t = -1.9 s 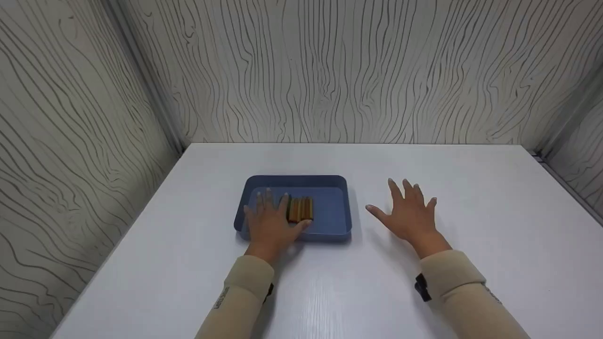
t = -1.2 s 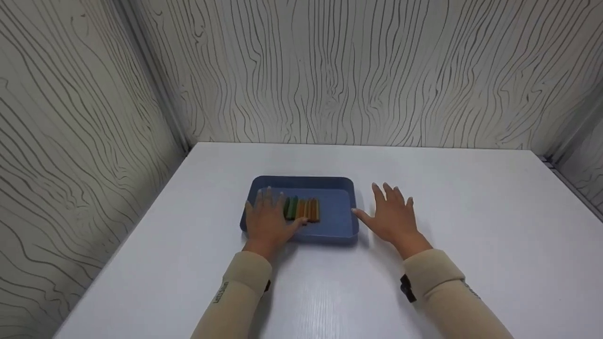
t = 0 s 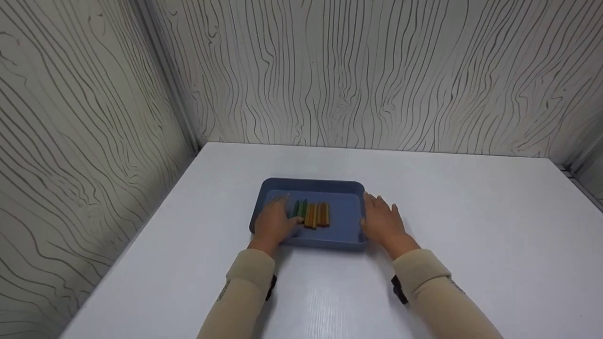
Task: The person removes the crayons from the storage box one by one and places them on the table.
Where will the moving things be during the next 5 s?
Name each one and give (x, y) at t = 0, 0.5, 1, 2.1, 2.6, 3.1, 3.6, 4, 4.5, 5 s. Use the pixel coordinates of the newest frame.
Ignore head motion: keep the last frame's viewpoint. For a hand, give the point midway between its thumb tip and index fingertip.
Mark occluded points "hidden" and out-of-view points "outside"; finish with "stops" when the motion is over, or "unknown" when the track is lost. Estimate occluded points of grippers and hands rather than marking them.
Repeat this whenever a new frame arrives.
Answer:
blue plastic storage tray: (310, 213) (314, 215) (327, 218) (364, 229) (379, 234) (392, 239) (395, 240) stops
dark teal crayon: (296, 208) (296, 208) (296, 208) (296, 208) (296, 208) (382, 238) (384, 240) (380, 240) (373, 232) (341, 223)
left hand: (302, 215) (305, 215) (315, 222) (347, 236) (363, 246) (373, 253) (374, 255) (375, 252) (369, 244) (340, 232)
right hand: (371, 214) (377, 217) (391, 221) (432, 236) (450, 242) (462, 247) unknown

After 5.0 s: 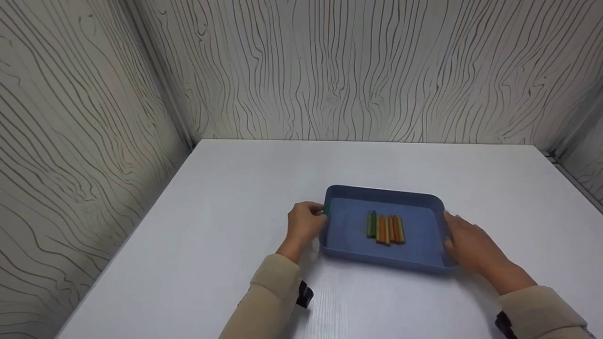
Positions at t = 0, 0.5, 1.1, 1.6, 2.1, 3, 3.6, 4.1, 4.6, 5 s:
dark teal crayon: (327, 208) (312, 213) (315, 221) stops
left hand: (330, 220) (317, 228) (319, 236) (319, 240) (316, 236) (315, 209) (332, 205) (356, 209) (368, 219) (371, 226)

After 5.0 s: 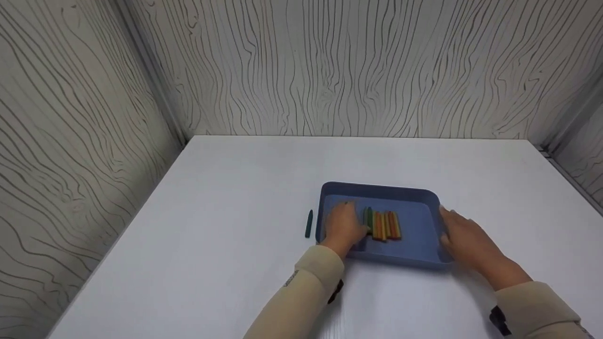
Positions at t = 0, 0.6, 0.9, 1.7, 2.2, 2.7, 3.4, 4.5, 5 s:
olive green crayon: (365, 220) (365, 221) (365, 221) (362, 219) (358, 216) (343, 198) (308, 198) (301, 221) (303, 223)
left hand: (367, 222) (373, 233) (372, 233) (367, 234) (364, 227) (348, 212) (316, 212) (307, 232) (306, 230)

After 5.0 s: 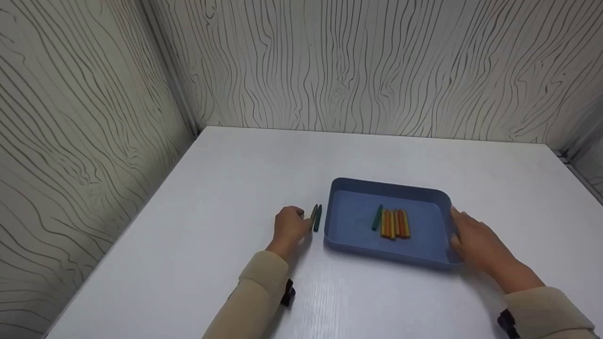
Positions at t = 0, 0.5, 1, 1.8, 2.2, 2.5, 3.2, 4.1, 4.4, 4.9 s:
left hand: (314, 224) (313, 213) (320, 203) (351, 197) (365, 200) (373, 206) (381, 220) (382, 227) (382, 228) (378, 221)

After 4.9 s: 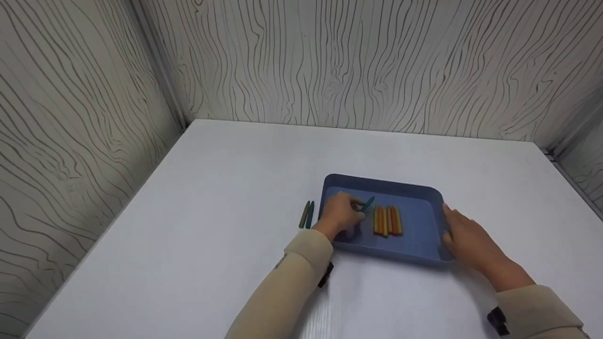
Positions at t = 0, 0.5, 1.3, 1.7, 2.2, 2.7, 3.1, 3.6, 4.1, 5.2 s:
green crayon: (367, 205) (352, 193) (309, 194) (300, 206) (298, 211) stops
left hand: (370, 218) (356, 203) (314, 206) (306, 217) (305, 222) (305, 218) (302, 208) (307, 195) (335, 187) (372, 206)

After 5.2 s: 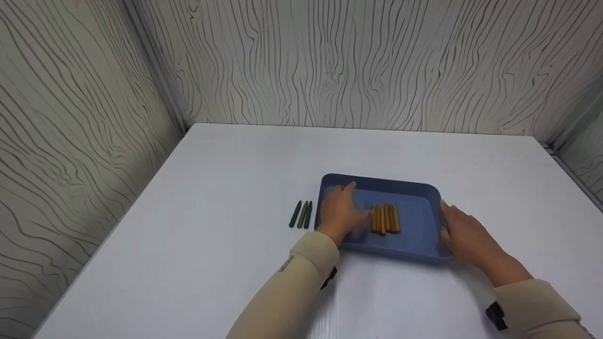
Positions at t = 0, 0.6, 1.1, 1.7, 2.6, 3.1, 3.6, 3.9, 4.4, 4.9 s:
yellow-green crayon: (373, 218) (373, 218) (371, 217) (372, 216) (356, 201) (331, 188) (306, 192) (296, 199) (293, 207) (293, 208)
left hand: (369, 204) (377, 217) (376, 227) (380, 232) (360, 212) (334, 200) (312, 204) (302, 210) (297, 218) (297, 219)

